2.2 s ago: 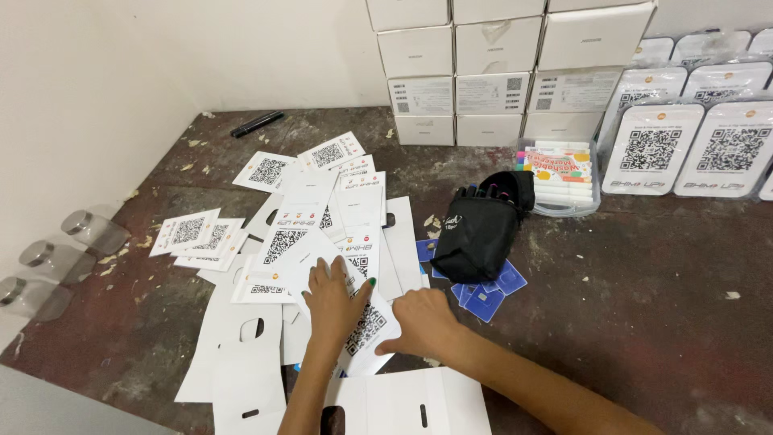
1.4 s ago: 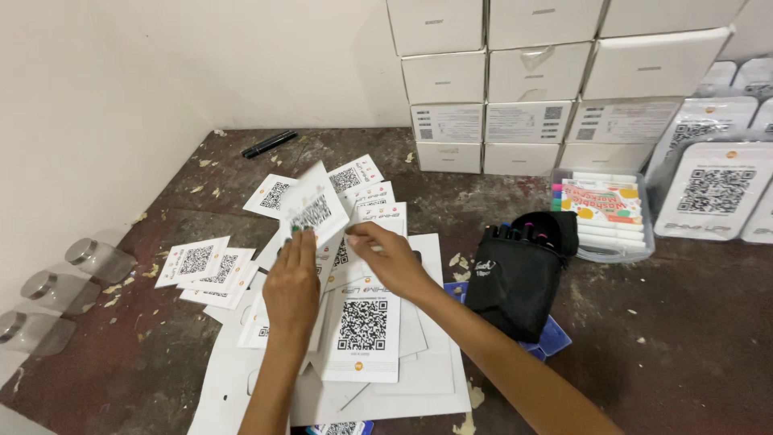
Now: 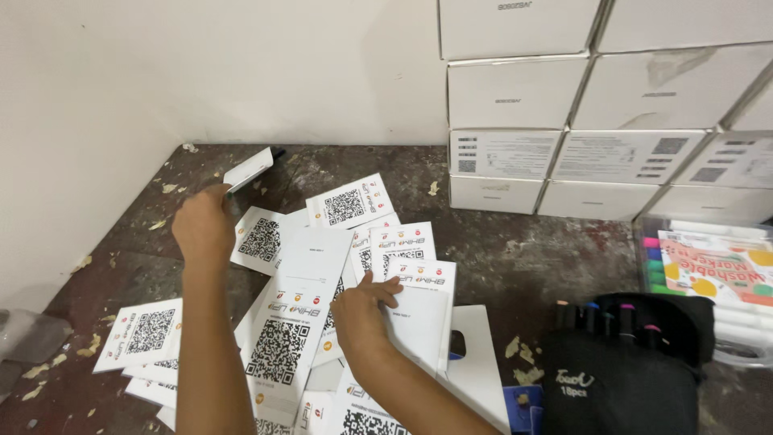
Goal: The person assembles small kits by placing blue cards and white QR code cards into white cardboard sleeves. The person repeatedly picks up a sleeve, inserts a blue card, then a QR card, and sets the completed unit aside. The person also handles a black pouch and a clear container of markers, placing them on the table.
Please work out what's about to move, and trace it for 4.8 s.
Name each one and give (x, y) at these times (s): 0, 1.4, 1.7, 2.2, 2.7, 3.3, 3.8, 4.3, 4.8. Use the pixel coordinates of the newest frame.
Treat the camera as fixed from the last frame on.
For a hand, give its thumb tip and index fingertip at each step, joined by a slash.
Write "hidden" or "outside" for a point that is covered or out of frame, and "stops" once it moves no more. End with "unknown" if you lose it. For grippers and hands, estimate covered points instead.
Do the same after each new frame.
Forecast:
black marker pouch: (628, 369) (628, 369) (628, 369) (628, 369) (594, 408) (611, 431) outside outside outside
black marker pen: (277, 153) (325, 221) (344, 245) (496, 322) (571, 369) (577, 358) outside outside outside
black marker pen: hidden (319, 222) (333, 258) (487, 413) outside stops
long white QR code card: (249, 169) (268, 180) (279, 196) (334, 304) (374, 414) (393, 421) stops
left hand: (224, 196)/(226, 186) (248, 181)/(250, 187) (228, 181)/(237, 187) (295, 384)/(297, 360) outside (547, 377)/(522, 353) outside outside outside
right hand: (370, 309)/(369, 264) (367, 324)/(383, 284) (384, 343)/(401, 295) (487, 366)/(482, 357) (595, 382)/(587, 366) (748, 431)/(746, 405) outside unknown

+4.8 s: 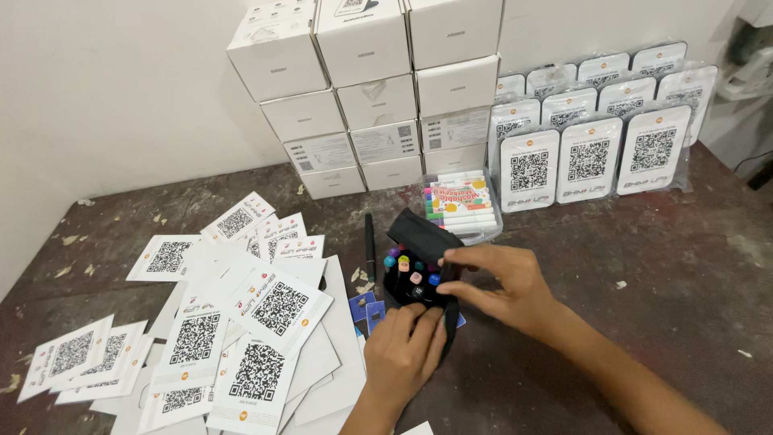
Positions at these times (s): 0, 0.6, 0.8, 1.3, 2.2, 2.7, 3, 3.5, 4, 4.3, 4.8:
black marker pouch: (422, 268) (423, 271) (437, 248) (428, 250) (424, 257) (424, 264) (424, 260) (428, 263) (428, 248) (424, 243) (439, 244)
black marker pen: (442, 268) (396, 253) hidden hidden hidden hidden hidden hidden hidden hidden hidden
black marker pen: (370, 248) (370, 248) (362, 243) (348, 236) (462, 207) (428, 250) hidden hidden hidden hidden hidden
left hand: (440, 322)/(434, 310) (438, 284)/(401, 251) (437, 275)/(411, 254) (433, 278)/(398, 251) (435, 286)/(402, 254) (442, 295)/(399, 254) (441, 292)/(393, 254) (458, 297)/(390, 244) (454, 264)/(394, 219) (453, 253)/(402, 217) (450, 262)/(405, 219)
right hand: (446, 289)/(450, 254) (404, 258)/(403, 246) (356, 232)/(340, 224) (359, 275)/(355, 268) (473, 194)/(467, 177) (433, 255)/(438, 238) (444, 257)/(441, 237) (449, 244)/(446, 225) (445, 268)/(439, 252) (427, 279)/(416, 270) (470, 277)/(451, 266)

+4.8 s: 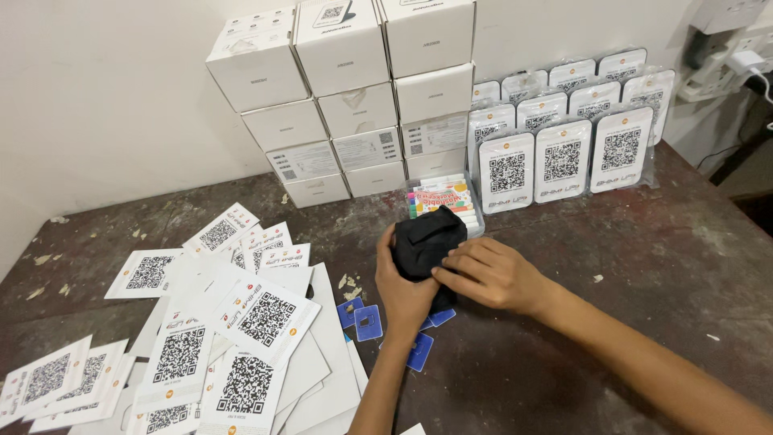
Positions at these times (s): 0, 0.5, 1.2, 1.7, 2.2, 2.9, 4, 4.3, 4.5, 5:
black marker pouch: (428, 248) (428, 249) (421, 255) (421, 255) (422, 255) (406, 256) (410, 268) (403, 302) (406, 296) (411, 287)
left hand: (439, 265)/(394, 224) (442, 260)/(398, 229) (437, 274)/(375, 226) (442, 272)/(439, 214) (440, 270)/(430, 218) (436, 284)/(396, 219) (423, 289)/(408, 218) (364, 249)/(382, 255) (384, 264)/(393, 267) (374, 263)/(374, 270)
right hand: (459, 279)/(440, 268) (462, 231)/(459, 203) (460, 264)/(452, 242) (460, 240)/(453, 206) (454, 233)/(450, 225) (450, 250)/(443, 251) (446, 247)/(436, 247) (419, 249)/(413, 253) (409, 244)/(404, 244) (432, 241)/(428, 240)

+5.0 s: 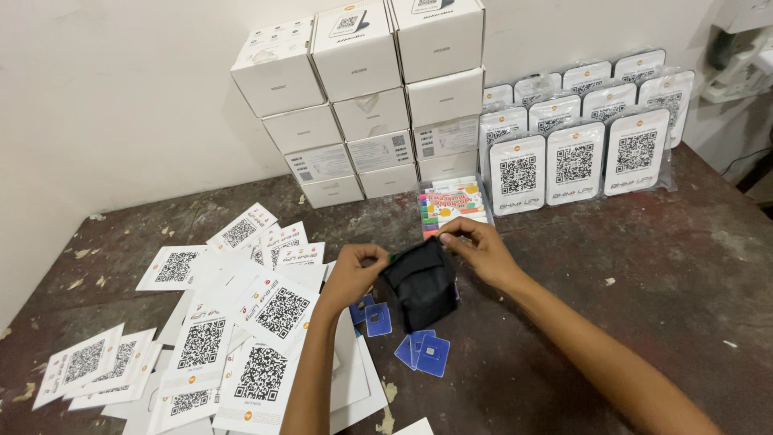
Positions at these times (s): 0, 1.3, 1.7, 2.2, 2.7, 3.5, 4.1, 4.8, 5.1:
black marker pouch: (422, 284) (397, 272) (370, 249) (402, 216) (403, 209) (401, 206) (398, 214) stops
small blue card: hidden hidden (425, 278) (417, 277) (413, 269) (412, 277) (396, 281) (360, 303) hidden
left hand: (386, 260)/(386, 267) (371, 268)/(364, 254) (374, 247)/(371, 249) (398, 209)/(379, 214) (416, 226)/(406, 198) (429, 222)/(411, 189) (371, 265)/(350, 233) (369, 296)/(359, 266) (313, 308)/(298, 288)
right hand: (443, 240)/(439, 239) (416, 261)/(393, 264) (413, 302)/(411, 261) (410, 303)/(410, 274) (410, 300)/(410, 273) (409, 297)/(409, 268) (406, 301)/(413, 263) (383, 339)/(374, 297) (341, 326)/(325, 294)

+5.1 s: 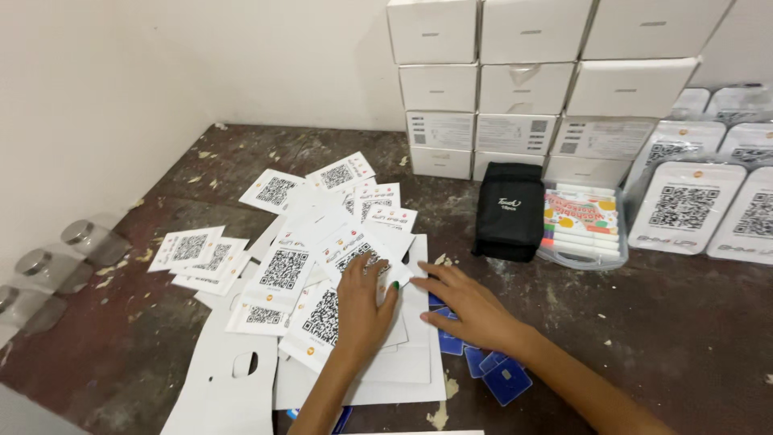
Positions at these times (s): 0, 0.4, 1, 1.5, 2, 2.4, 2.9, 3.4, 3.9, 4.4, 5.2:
long white QR code card: (344, 248) (342, 253) (349, 256) (322, 253) (274, 245) (337, 245) (413, 216) (401, 230) (635, 351) (712, 384) (699, 363)
long white QR code card: (322, 319) (322, 319) (322, 319) (322, 319) (281, 358) (244, 370) stops
white cardboard sleeve with cutout: (417, 314) (417, 314) (417, 314) (417, 314) (403, 312) (390, 336) stops
left hand: (396, 289)/(385, 263) (354, 287)/(332, 267) (354, 284)/(329, 256) (324, 277)/(318, 268) (294, 284)/(286, 274) (331, 270)/(331, 257) (415, 229)/(411, 217) (376, 252)/(381, 242) (623, 383)/(626, 381) (659, 380)/(660, 332) (658, 376)/(659, 331)
right hand: (424, 319)/(413, 280) (360, 292)/(361, 251) (384, 335)/(374, 288) (401, 289)/(404, 250) (360, 299)/(369, 249) (421, 301)/(420, 259) (452, 313)/(456, 272) (462, 302)/(461, 273) (670, 364)/(685, 315) (736, 395)/(772, 350) (666, 373)/(686, 319)

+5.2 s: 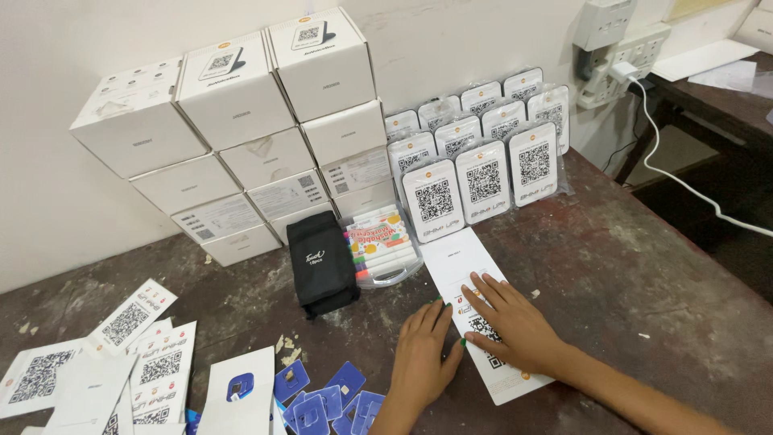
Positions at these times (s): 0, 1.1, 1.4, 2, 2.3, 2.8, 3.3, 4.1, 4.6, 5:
long white QR code card: (115, 421) (115, 421) (149, 431) (106, 402) (69, 418) (431, 321) (500, 319) (496, 321) (496, 318) (490, 327)
white cardboard sleeve with cutout: (239, 396) outside outside outside (256, 419) stops
left hand: (460, 344)/(448, 308) outside outside outside outside outside/(443, 411) (465, 365)/(440, 308) (461, 364)/(446, 314) (461, 364)/(446, 313) (430, 366)/(419, 325)
right hand: (467, 336)/(462, 287) outside outside outside outside/(244, 405) (465, 327)/(458, 291) (529, 321)/(518, 288) (473, 324)/(463, 281) (470, 320)/(464, 280) (435, 344)/(428, 306)

